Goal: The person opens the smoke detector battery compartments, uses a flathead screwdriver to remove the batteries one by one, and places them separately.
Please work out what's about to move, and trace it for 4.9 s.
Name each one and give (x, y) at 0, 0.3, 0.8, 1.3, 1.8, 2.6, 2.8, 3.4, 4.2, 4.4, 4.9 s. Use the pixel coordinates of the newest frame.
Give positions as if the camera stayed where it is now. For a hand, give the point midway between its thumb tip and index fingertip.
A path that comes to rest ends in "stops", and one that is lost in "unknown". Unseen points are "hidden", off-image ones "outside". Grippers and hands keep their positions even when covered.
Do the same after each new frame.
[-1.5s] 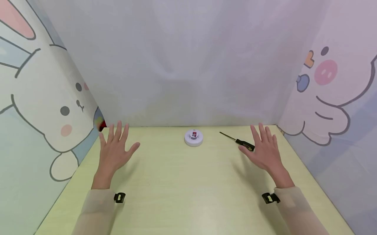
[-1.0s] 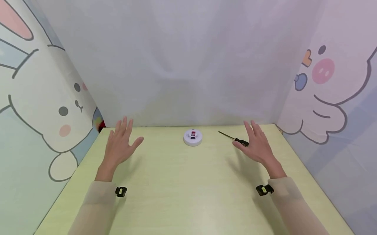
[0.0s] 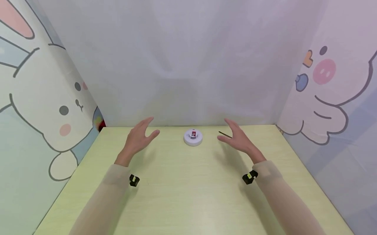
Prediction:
round white smoke detector: (193, 137) (193, 137) (193, 137) (193, 137) (193, 137) (194, 137) (193, 137) (194, 138) (194, 151) (194, 155) (194, 160)
left hand: (155, 124) (162, 125) (173, 130) (180, 135) (184, 138) (187, 138) (187, 139) (188, 139) (187, 154) (187, 158) (187, 163)
right hand: (223, 128) (215, 130) (209, 132) (204, 135) (201, 136) (198, 138) (198, 138) (200, 139) (200, 154) (200, 158) unknown

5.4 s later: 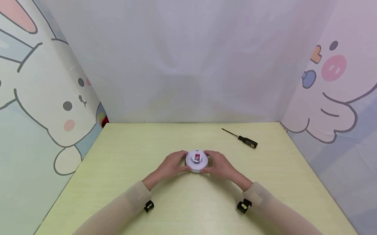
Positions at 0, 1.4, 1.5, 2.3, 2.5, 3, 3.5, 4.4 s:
round white smoke detector: (197, 161) (196, 159) (196, 159) (198, 153) (198, 149) (197, 148) (196, 149) (195, 154)
left hand: (190, 164) (189, 163) (189, 162) (190, 157) (190, 154) (190, 148) (190, 146) (188, 150)
right hand: (202, 163) (202, 160) (202, 159) (205, 155) (205, 153) (204, 150) (204, 149) (202, 153)

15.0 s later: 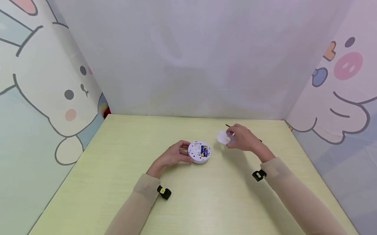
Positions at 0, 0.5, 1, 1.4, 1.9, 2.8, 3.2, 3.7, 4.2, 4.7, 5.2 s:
white plastic cover plate: (226, 138) (233, 143) (234, 146) stops
black-handled screwdriver: (229, 126) (229, 126) (229, 126) (229, 126) (229, 126) (229, 126) (242, 133) (243, 134) (241, 127) (235, 130) (232, 133)
right hand: (228, 140) (236, 145) (238, 146) (238, 146) (238, 144) (250, 136) (249, 137) (248, 136) (244, 131) (237, 134) (233, 140)

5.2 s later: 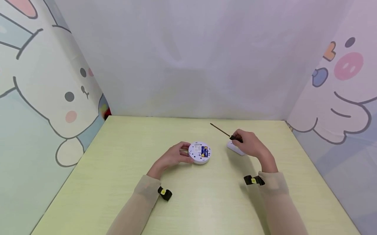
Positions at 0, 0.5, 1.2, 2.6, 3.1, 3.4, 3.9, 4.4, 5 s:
right hand: (234, 141) (233, 145) (234, 145) (235, 146) (236, 146) (236, 146) (238, 145) (237, 146) (241, 145)

